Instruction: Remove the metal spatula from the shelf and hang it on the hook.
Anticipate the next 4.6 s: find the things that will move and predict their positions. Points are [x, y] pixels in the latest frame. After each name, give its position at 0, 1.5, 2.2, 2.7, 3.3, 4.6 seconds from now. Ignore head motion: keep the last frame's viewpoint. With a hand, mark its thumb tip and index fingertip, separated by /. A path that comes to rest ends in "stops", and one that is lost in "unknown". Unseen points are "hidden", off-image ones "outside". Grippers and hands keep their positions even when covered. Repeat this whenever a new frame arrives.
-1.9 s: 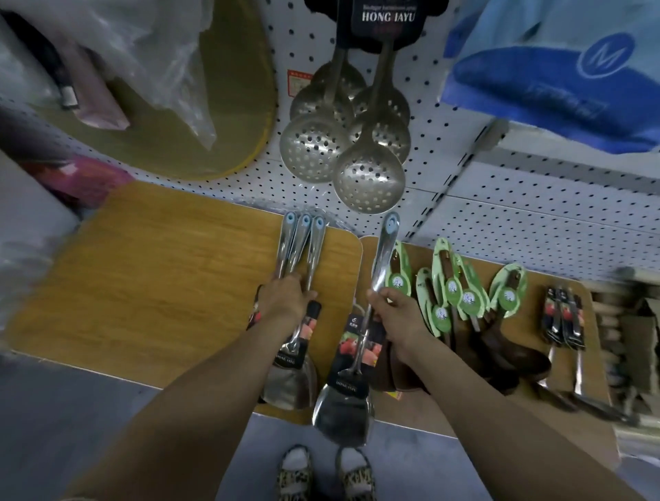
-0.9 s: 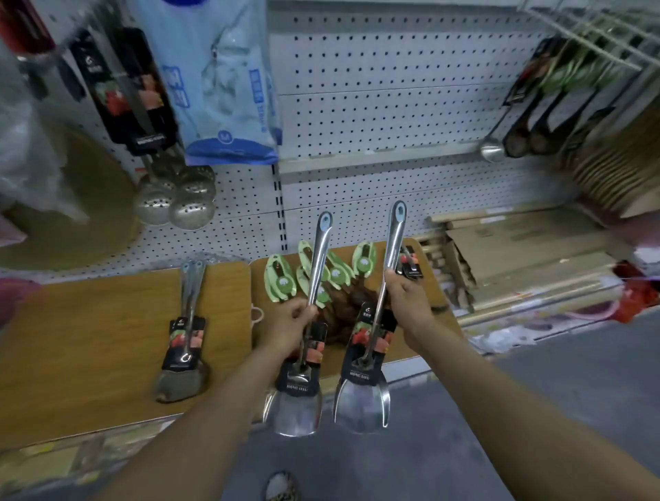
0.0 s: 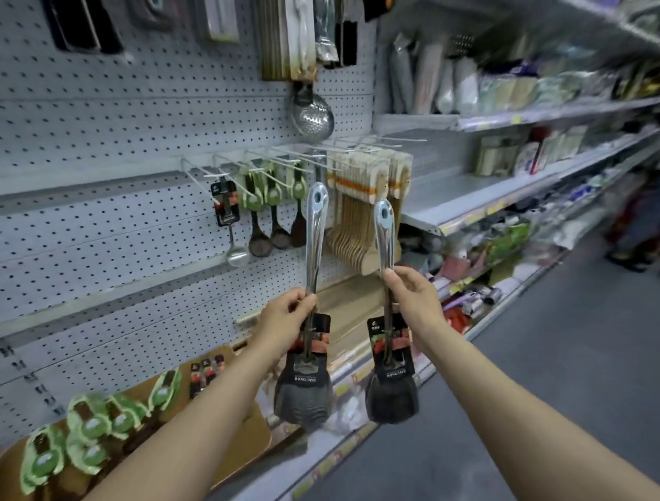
metal spatula with black label: [389, 320] [373, 231] [337, 213] [340, 209] [365, 207] hidden
metal spatula with black label: [308, 322] [364, 259] [336, 250] [340, 252] [372, 240] [341, 215]
left hand: [314, 295]/[314, 312] [364, 245]/[368, 252] [336, 240]/[339, 247] [340, 240]/[344, 248] [370, 230]/[371, 236] [342, 216]/[340, 224]
right hand: [386, 272]/[381, 276] [360, 198]/[357, 204] [333, 188]/[331, 193] [336, 189]/[335, 193] [362, 194]/[362, 197] [337, 181]/[334, 184]

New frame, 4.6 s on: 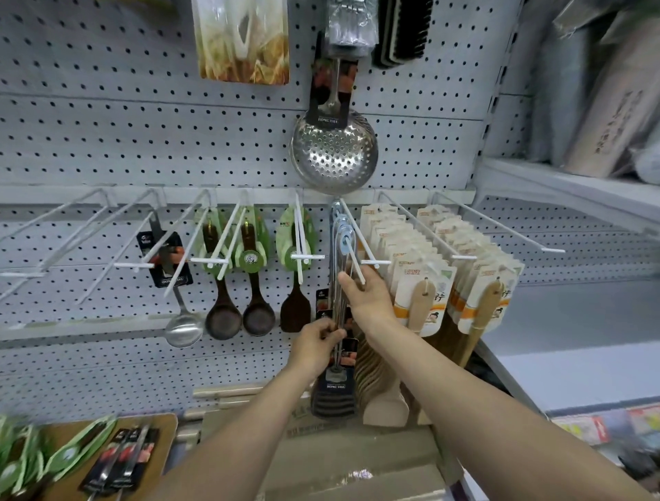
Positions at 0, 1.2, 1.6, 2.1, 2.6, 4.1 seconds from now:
left hand: [343, 329]/[336, 341] [340, 323]/[339, 321] [287, 347]/[274, 311] outside unknown
right hand: [341, 272]/[341, 273] [340, 277]/[344, 266] [320, 317]/[327, 282] [86, 407]/[109, 310] unknown

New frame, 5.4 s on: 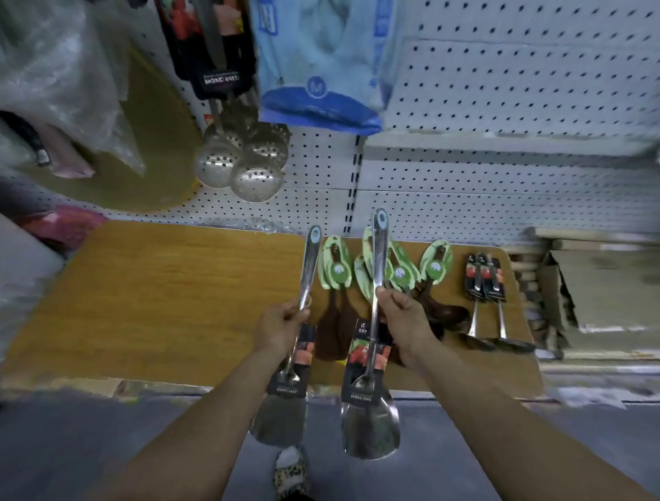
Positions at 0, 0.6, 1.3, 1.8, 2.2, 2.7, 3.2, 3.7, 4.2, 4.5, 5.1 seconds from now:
metal spatula with black label: [372, 346] outside outside outside outside outside outside outside outside hidden hidden
metal spatula with black label: [295, 343] outside outside outside outside outside outside outside outside outside outside
left hand: [306, 312]/[303, 303] outside outside outside outside outside outside outside outside outside outside
right hand: [374, 289]/[369, 306] outside outside outside outside outside outside outside outside outside outside

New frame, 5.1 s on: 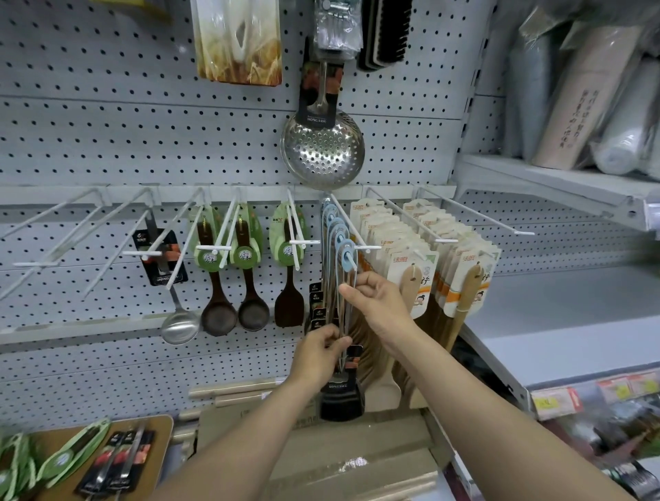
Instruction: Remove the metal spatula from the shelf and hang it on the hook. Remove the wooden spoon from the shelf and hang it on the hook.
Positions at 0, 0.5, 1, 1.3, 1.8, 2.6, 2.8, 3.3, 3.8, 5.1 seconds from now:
left hand: [349, 337]/[342, 350] [344, 341]/[339, 330] [173, 371]/[164, 307] outside outside outside outside outside outside outside
right hand: [340, 289]/[345, 289] [342, 295]/[344, 289] [255, 347]/[263, 300] outside outside outside outside outside outside outside

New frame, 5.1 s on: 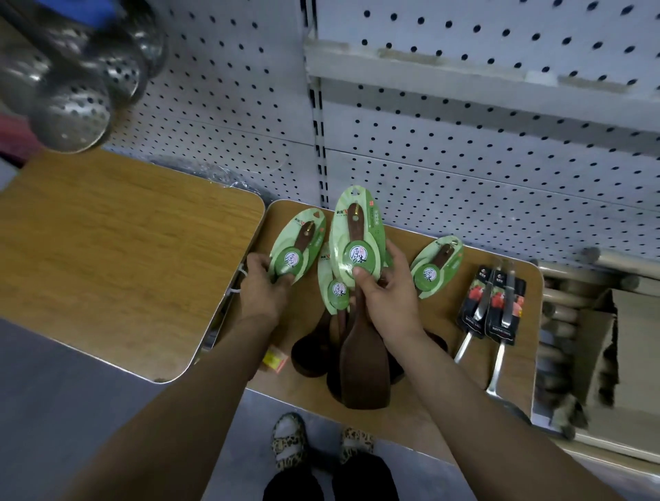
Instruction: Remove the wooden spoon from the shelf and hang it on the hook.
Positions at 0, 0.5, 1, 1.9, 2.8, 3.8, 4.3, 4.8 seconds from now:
flat wooden spatula with green card: [360, 297] [486, 397] hidden hidden hidden hidden hidden hidden
flat wooden spatula with green card: [276, 284] [320, 318] hidden hidden hidden hidden hidden hidden
left hand: [291, 277]/[271, 265] [341, 316]/[299, 299] unknown
right hand: [356, 271]/[378, 241] [467, 325]/[510, 271] unknown

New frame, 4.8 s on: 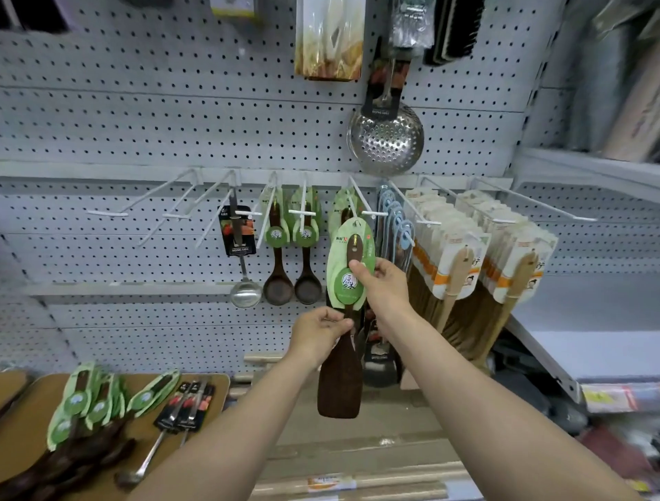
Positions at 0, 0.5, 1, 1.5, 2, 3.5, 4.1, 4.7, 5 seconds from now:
flat wooden spatula with green card: [346, 315] [343, 281] [345, 277] [344, 269] [344, 269] hidden hidden hidden hidden
wooden ladle with green card: [74, 418] [74, 418] [74, 418] [74, 418] [74, 418] [74, 418] [75, 416] [70, 411] [56, 397]
wooden ladle with green card: [129, 415] [129, 415] [129, 415] [129, 415] [129, 415] [129, 415] [129, 414] [125, 410] [114, 392]
left hand: [352, 323]/[347, 324] [347, 292]/[343, 293] [347, 293]/[344, 289] [260, 316]/[249, 278] outside [58, 399]/[51, 399] [79, 403]/[66, 405] [74, 400]/[73, 397] [58, 384]/[61, 381]
right hand: [352, 262]/[355, 262] [347, 242]/[351, 244] [348, 247]/[355, 243] [303, 292]/[316, 263] [34, 308]/[70, 239] [99, 401]/[124, 402] [128, 403]/[132, 414] [128, 396]/[138, 402] [110, 380]/[120, 383]

